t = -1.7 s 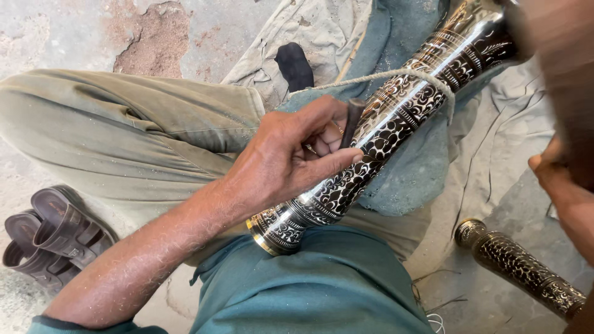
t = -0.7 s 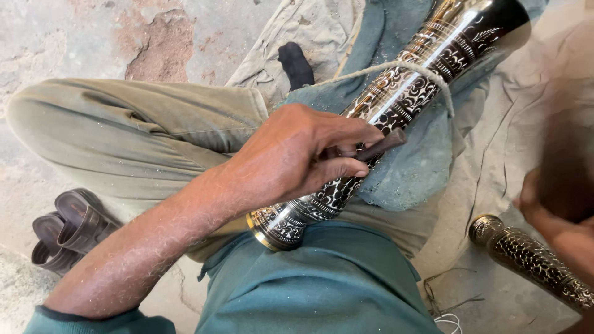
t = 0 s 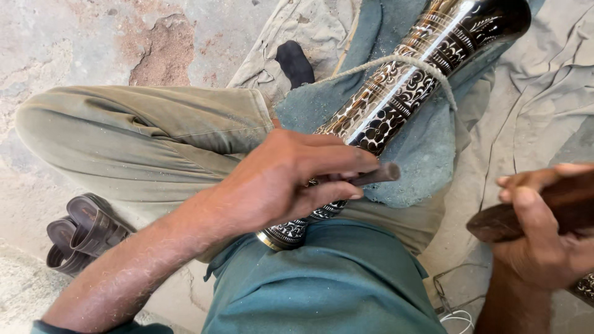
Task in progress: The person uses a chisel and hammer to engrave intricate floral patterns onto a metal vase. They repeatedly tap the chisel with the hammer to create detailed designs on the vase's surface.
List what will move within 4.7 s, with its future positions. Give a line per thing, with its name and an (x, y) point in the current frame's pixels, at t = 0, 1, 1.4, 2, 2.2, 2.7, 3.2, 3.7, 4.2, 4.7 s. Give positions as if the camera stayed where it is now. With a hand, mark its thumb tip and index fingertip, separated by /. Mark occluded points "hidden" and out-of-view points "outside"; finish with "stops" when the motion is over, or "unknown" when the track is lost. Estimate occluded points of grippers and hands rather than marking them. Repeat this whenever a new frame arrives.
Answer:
dark metal chisel: (369, 176) (381, 176) (380, 173) (378, 168) (377, 166) (374, 165) (369, 164) (367, 164) (366, 164) (371, 166)
wooden mallet stick: (543, 209) (485, 184) (538, 187) (465, 174) (549, 161) (552, 177) (480, 143) (499, 157) (555, 146) (543, 193)
left hand: (353, 192)/(367, 160) (366, 195)/(392, 162) (365, 192)/(388, 155) (364, 187)/(386, 151) (363, 186)/(384, 149) (358, 187)/(379, 150) (355, 186)/(374, 149) (352, 186)/(373, 148) (353, 190)/(367, 153) (354, 190)/(372, 155)
right hand: (510, 194)/(548, 180) (473, 220)/(490, 210) (478, 214)/(497, 211) (482, 210)/(494, 199) (481, 200)/(495, 192) (469, 182)/(484, 168) (472, 192)/(487, 172) (483, 205)/(500, 186) (489, 201)/(508, 182) (493, 194)/(511, 179)

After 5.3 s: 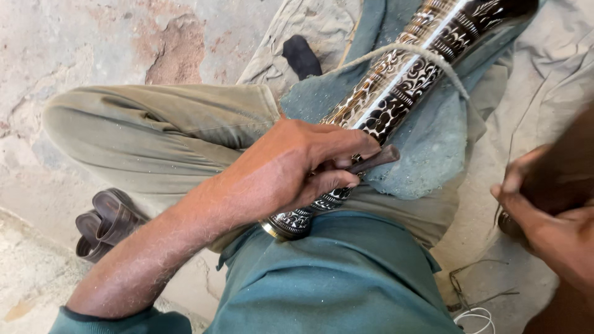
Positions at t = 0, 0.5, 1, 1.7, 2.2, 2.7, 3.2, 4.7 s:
dark metal chisel: (373, 161) (378, 184) (382, 186) (341, 147) (326, 148) (327, 152) (236, 161) (296, 117)
wooden mallet stick: (562, 167) (487, 187) (548, 233) (542, 198) (593, 124) outside (530, 153) hidden
engraved black metal vase: (392, 100) (392, 100) (392, 100) (392, 100) (392, 100) (392, 100) (392, 100) (396, 69)
left hand: (356, 185)/(376, 149) (364, 198)/(396, 172) (361, 202)/(401, 179) (343, 177)/(352, 137) (330, 178)/(325, 134) (330, 177)/(327, 140) (251, 172)/(245, 153) (300, 112)/(309, 119)
right hand: (490, 192)/(500, 180) (473, 222)/(494, 210) (488, 217)/(516, 214) (475, 213)/(492, 208) (531, 142)/(548, 132) (529, 129)/(541, 109) (477, 171)/(496, 163) (361, 198)/(373, 159)

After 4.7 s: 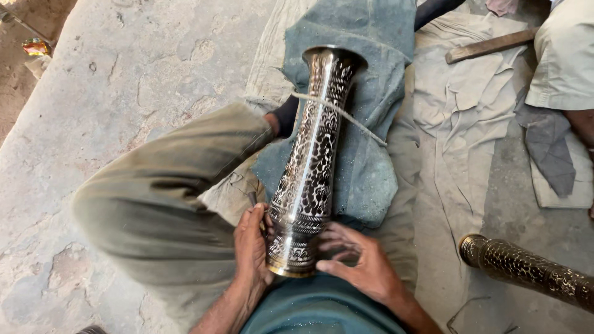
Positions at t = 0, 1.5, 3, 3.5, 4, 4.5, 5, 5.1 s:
dark metal chisel: (256, 210) hidden (284, 147) (293, 143) (291, 144) (283, 147) (288, 143) (296, 144)
wooden mallet stick: hidden (358, 242) hidden (408, 195) (427, 185) (392, 187) (389, 184) (387, 191)
engraved black metal vase: (312, 162) (334, 155) (334, 155) (348, 158) (338, 145) (345, 151) (341, 144) (351, 150)
left hand: (259, 205)/(267, 209) (324, 332)/(341, 328) (292, 148)/(286, 139) (301, 146)/(301, 135) (299, 148)/(299, 136) (285, 150)/(289, 142) (296, 145)/(298, 136) (300, 147)/(303, 136)
right hand: (325, 265)/(328, 228) outside (460, 234)/(473, 221) (378, 267)/(387, 240) (388, 262)/(401, 232) (374, 255)/(383, 228) (371, 265)/(378, 239) (368, 261)/(376, 236)

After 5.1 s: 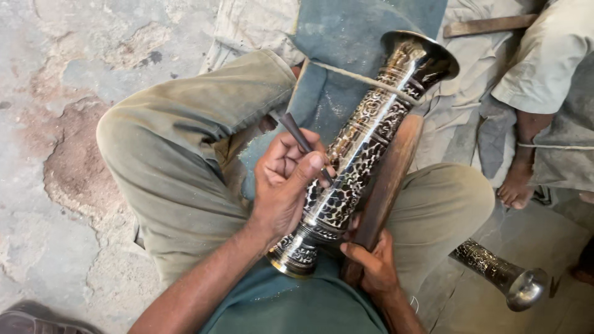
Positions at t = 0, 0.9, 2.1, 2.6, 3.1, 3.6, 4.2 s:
dark metal chisel: (306, 148) (322, 158) (312, 166) (313, 170) (311, 164) (316, 170) (316, 168)
wooden mallet stick: (383, 197) (538, 166) (420, 131) (426, 143) (401, 106) (429, 137) (426, 132)
engraved black metal vase: (360, 156) (395, 162) stops
left hand: (313, 156)/(312, 136) (337, 175)/(326, 156) (333, 174)/(309, 175) (330, 174)/(310, 171) (331, 174)/(312, 162) (333, 173)/(316, 154) (332, 174)/(316, 159)
right hand: (346, 247)/(354, 223) (445, 226)/(464, 206) (509, 149)/(484, 103) (503, 165)/(476, 115) (479, 158)/(467, 115) (474, 160)/(464, 110) (469, 152)/(465, 106)

